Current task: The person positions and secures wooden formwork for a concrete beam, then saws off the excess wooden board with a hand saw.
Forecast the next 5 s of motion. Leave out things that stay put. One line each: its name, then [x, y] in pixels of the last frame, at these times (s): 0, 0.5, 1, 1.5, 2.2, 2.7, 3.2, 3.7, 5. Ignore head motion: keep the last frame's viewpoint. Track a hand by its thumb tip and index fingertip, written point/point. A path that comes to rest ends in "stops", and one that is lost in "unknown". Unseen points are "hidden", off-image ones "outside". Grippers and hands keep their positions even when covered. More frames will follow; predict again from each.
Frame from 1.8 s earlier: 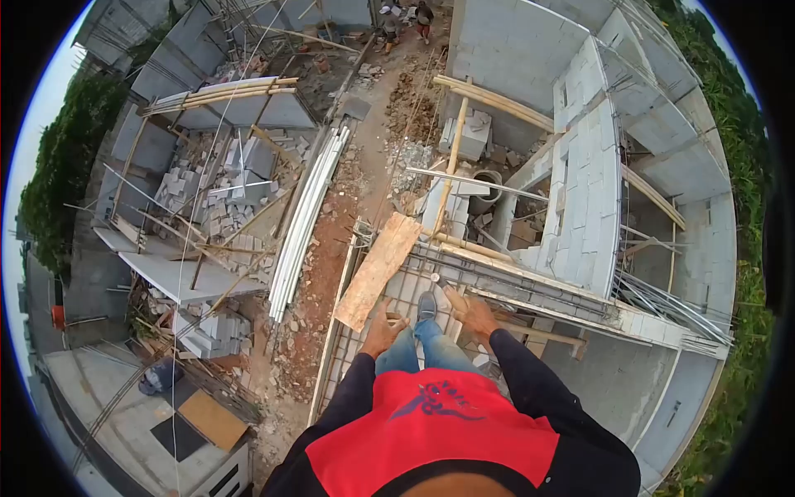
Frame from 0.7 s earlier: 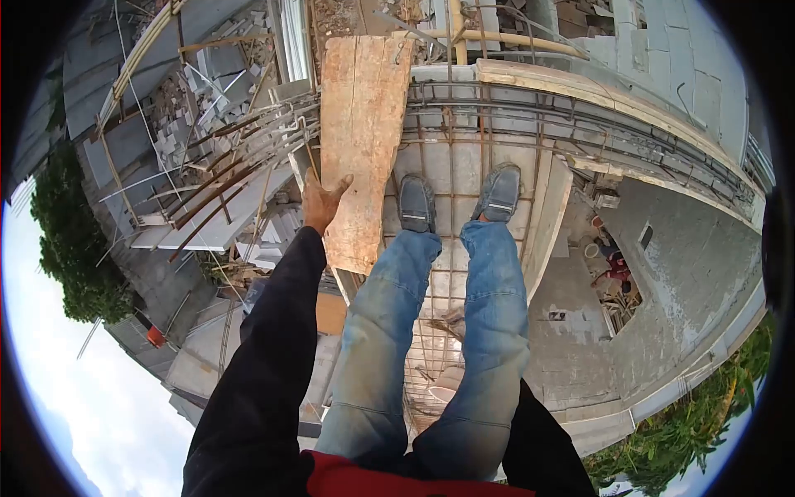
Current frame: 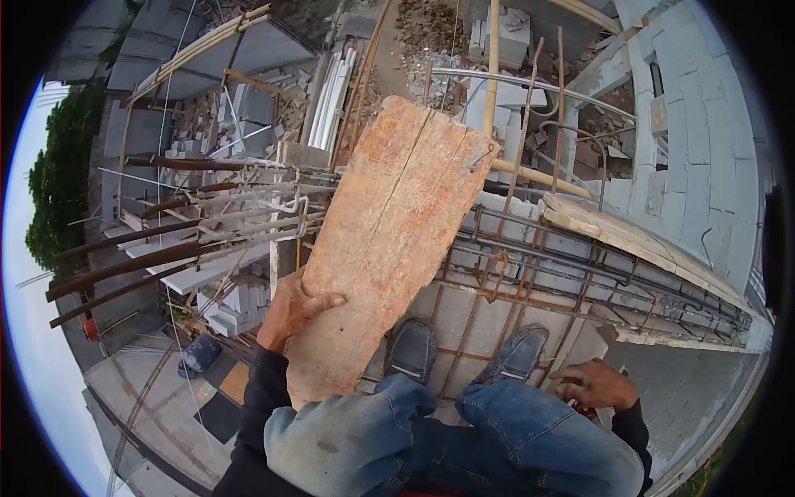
rough wooden board: [385, 242] [471, 337] [399, 241] outside [401, 134] [386, 145] [365, 146] [367, 144] [392, 155]
left hand: [346, 299]/[332, 273] [353, 400]/[305, 343] outside/[248, 470] [357, 62]/outside [354, 134]/[347, 107] [335, 143]/[342, 118] [380, 154]/[375, 123] [405, 167]/[394, 124] [138, 444]/[144, 418]
right hand: [560, 392]/[554, 376] [589, 357]/[638, 282] unknown

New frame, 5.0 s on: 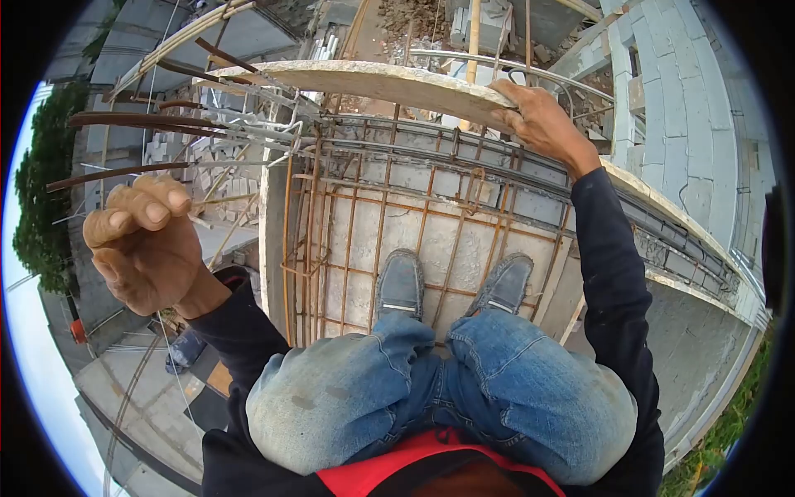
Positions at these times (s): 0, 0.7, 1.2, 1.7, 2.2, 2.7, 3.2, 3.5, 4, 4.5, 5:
rough wooden board: [379, 84] [377, 73] outside hidden outside [457, 39] [525, 49] [519, 46] [528, 42] [535, 49] [533, 51]
left hand: [98, 280]/[120, 219] [225, 84]/[251, 86] [221, 91]/[239, 86] [65, 236]/[50, 216] [339, 33]/[370, 28] [413, 135]/[413, 123] [435, 173]/[430, 151] [428, 167]/[419, 145] [438, 175]/[426, 149] [439, 179]/[427, 155] [448, 182]/[429, 148]
right hand: [498, 109]/[494, 83] [502, 89]/[501, 76] [559, 13]/[540, 15] [673, 54]/[639, 18] [576, 185]/[556, 153] [633, 105]/[634, 86] unknown

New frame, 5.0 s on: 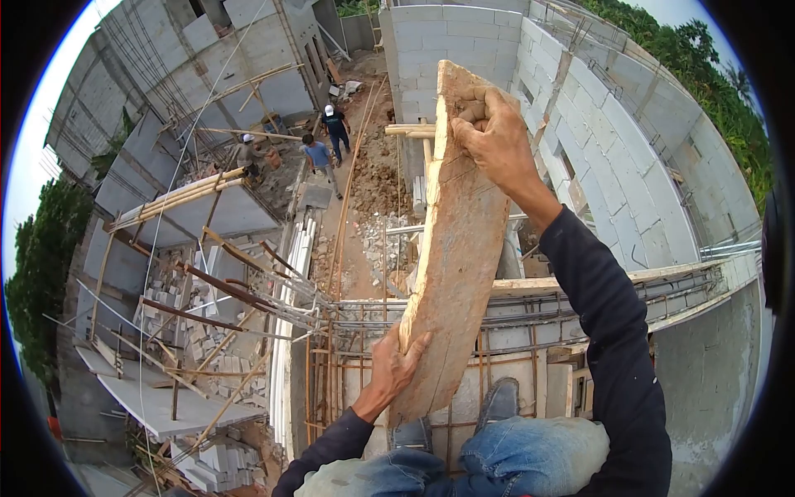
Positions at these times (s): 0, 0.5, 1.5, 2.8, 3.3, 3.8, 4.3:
rough wooden board: [460, 242] [453, 250] [452, 261] [454, 250] [450, 246] [452, 279] [458, 278]
right hand: [460, 123]/[464, 107] [461, 121]/[456, 100] [478, 115]/[474, 111] [466, 125]/[473, 114] [468, 122]/[459, 111] [480, 120]/[476, 113] [486, 119]/[497, 109]

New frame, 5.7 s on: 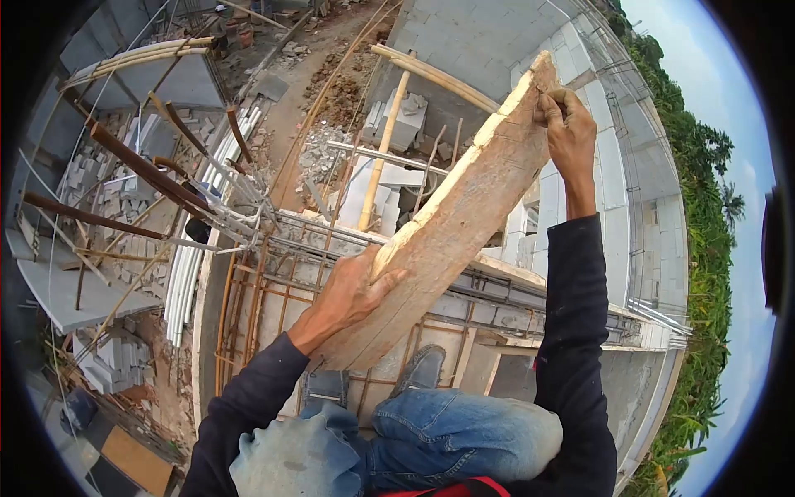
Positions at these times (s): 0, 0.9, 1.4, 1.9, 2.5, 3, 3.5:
rough wooden board: [457, 221] [432, 227] [431, 242] [422, 246] [410, 234] [427, 248] [407, 220]
small metal nail: hidden hidden hidden hidden [532, 133] [526, 112] [545, 128]
left hand: [407, 277]/[392, 256] [525, 133]/[470, 90] [498, 119]/[473, 100] [474, 137]/[459, 124] [453, 143]/[422, 112] [478, 154]/[463, 112] [432, 136]/[415, 102]
right hand: [545, 96]/[544, 100] [534, 87]/[531, 88] [526, 105]/[521, 92] [522, 112]/[507, 100] [530, 144]/[532, 142] [504, 96]/[510, 105] [556, 126]/[559, 142]

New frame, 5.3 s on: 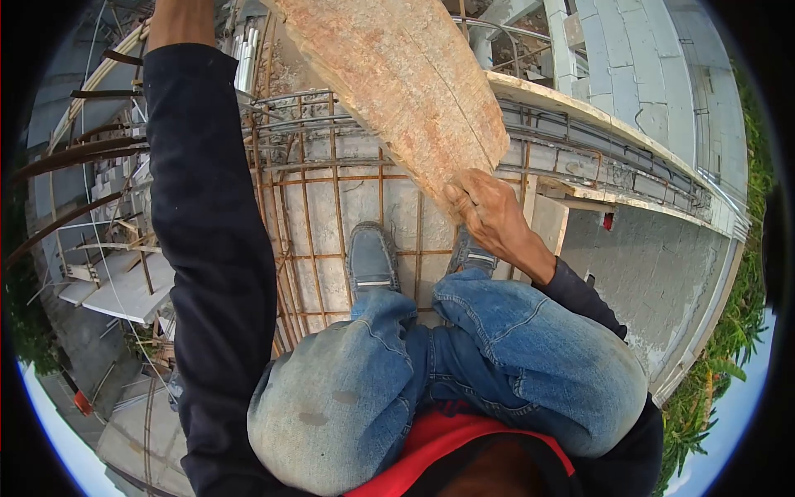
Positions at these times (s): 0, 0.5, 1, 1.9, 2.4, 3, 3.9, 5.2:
rough wooden board: [385, 68] hidden hidden hidden hidden hidden [567, 51] [745, 231]

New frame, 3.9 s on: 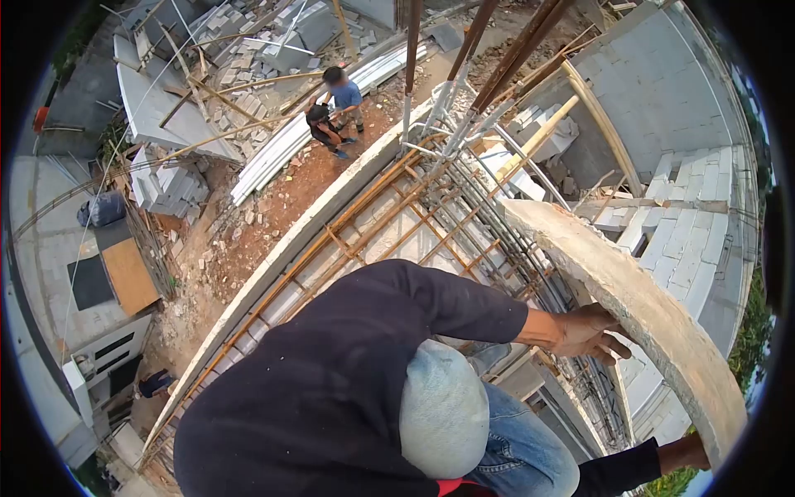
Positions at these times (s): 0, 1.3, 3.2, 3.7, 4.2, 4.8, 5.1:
rough wooden board: [640, 304] [660, 437] hidden [618, 184] [549, 191] [543, 187] [552, 189]

